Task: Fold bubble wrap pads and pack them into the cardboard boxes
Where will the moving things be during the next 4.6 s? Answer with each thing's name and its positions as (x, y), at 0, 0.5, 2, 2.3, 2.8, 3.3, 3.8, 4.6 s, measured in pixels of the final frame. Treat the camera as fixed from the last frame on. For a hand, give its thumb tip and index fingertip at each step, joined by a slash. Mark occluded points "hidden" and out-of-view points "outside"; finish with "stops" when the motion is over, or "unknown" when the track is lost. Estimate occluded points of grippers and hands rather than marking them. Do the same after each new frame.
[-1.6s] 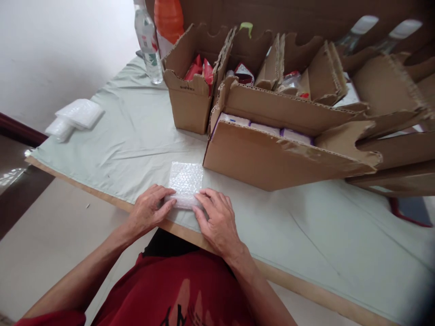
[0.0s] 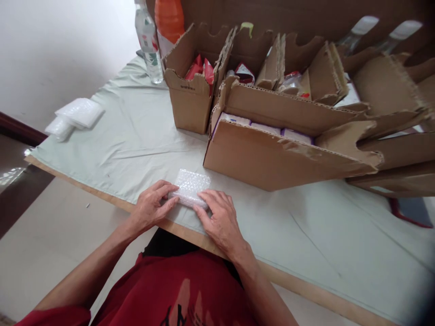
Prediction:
long bubble wrap strip: (191, 188) (191, 189) (191, 188) (191, 189) (192, 192) (195, 194) (195, 197) (238, 214)
left hand: (176, 196)/(178, 190) (178, 192)/(179, 186) (177, 190)/(178, 184) (178, 190)/(178, 184) (178, 193)/(177, 192) (181, 192)/(182, 188) (189, 196)/(187, 180) (230, 216)/(232, 205)
right hand: (196, 202)/(195, 196) (197, 203)/(196, 193) (198, 203)/(196, 196) (199, 205)/(195, 195) (199, 204)/(197, 196) (199, 202)/(202, 191) (203, 202)/(200, 195) (251, 226)/(244, 205)

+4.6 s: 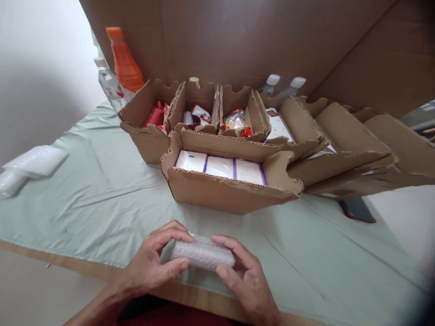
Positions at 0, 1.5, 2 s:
long bubble wrap strip: (203, 254) (257, 248) (264, 261)
left hand: (191, 261)/(195, 246) (190, 254)/(192, 244) (206, 264)/(203, 256)
right hand: (217, 265)/(210, 240) (313, 258)/(334, 254) (330, 273)/(349, 271)

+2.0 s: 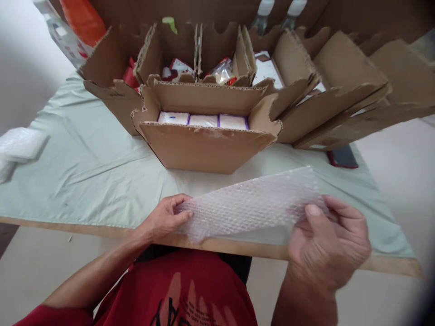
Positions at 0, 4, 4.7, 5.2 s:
long bubble wrap strip: (248, 205) (73, 74) stops
cardboard box of purple-white tissue packs: (204, 134) (175, 139) (57, 149) (85, 108)
left hand: (197, 214)/(196, 210) (113, 193)/(56, 143) (69, 175)/outside (103, 138)/(59, 120)
right hand: (304, 204)/(322, 201) (233, 133)/(232, 86) (62, 131)/(89, 108) (132, 154)/(130, 156)

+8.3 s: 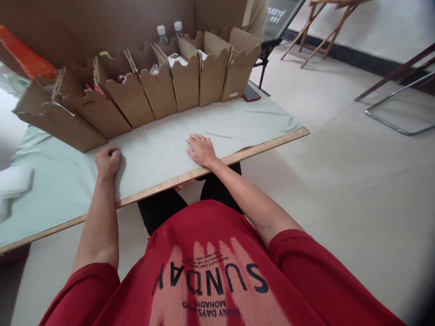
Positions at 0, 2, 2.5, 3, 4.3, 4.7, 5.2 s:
folded bubble wrap pad: hidden hidden hidden (198, 89) (182, 141) (182, 136) (184, 147)
folded bubble wrap pad: hidden hidden hidden hidden (212, 51) (175, 127) (180, 129)

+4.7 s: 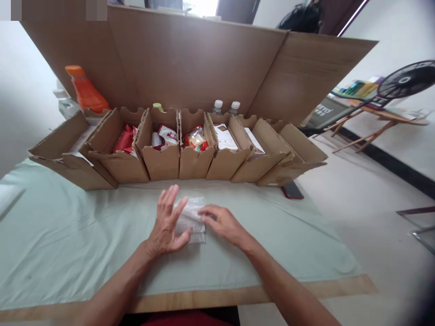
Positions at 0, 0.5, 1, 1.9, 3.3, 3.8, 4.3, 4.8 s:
folded bubble wrap pad: (196, 235) (193, 235) (190, 237) (186, 236) hidden hidden hidden hidden
folded bubble wrap pad: (156, 139) (156, 139) (156, 139) (156, 139) hidden (179, 211) (196, 207) (196, 208)
left hand: (187, 223)/(189, 199) (185, 216)/(191, 206) (180, 218)/(187, 211) (188, 214)/(189, 202) (194, 216)/(192, 201) (180, 222)/(169, 194) (193, 215)/(193, 202) (192, 215)/(191, 198)
right hand: (205, 214)/(199, 215) (231, 152)/(222, 158) (225, 150)/(224, 155) (199, 148)/(194, 151) (155, 135)/(152, 133) (188, 222)/(180, 216) (125, 139)/(119, 144) (127, 126)/(127, 131)

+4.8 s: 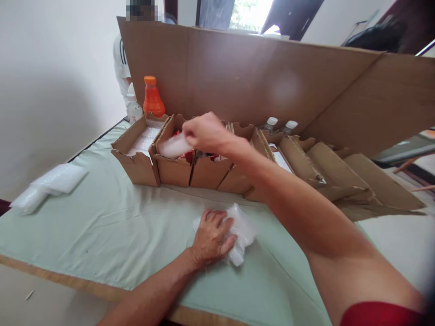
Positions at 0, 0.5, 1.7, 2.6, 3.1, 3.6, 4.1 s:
long bubble wrap strip: (144, 140) (144, 140) (152, 101) (227, 232) (169, 220) (109, 178) (108, 171)
folded bubble wrap pad: (175, 146) (233, 233) (234, 229) hidden hidden hidden hidden
left hand: (235, 237)/(234, 218) (239, 247)/(234, 215) (238, 241)/(234, 219) (211, 256)/(213, 219) (162, 237)/(151, 208) (98, 199)/(90, 177) (91, 192)/(87, 174)
right hand: (194, 137)/(190, 141) (243, 229)/(232, 224) (177, 108)/(178, 113) unknown

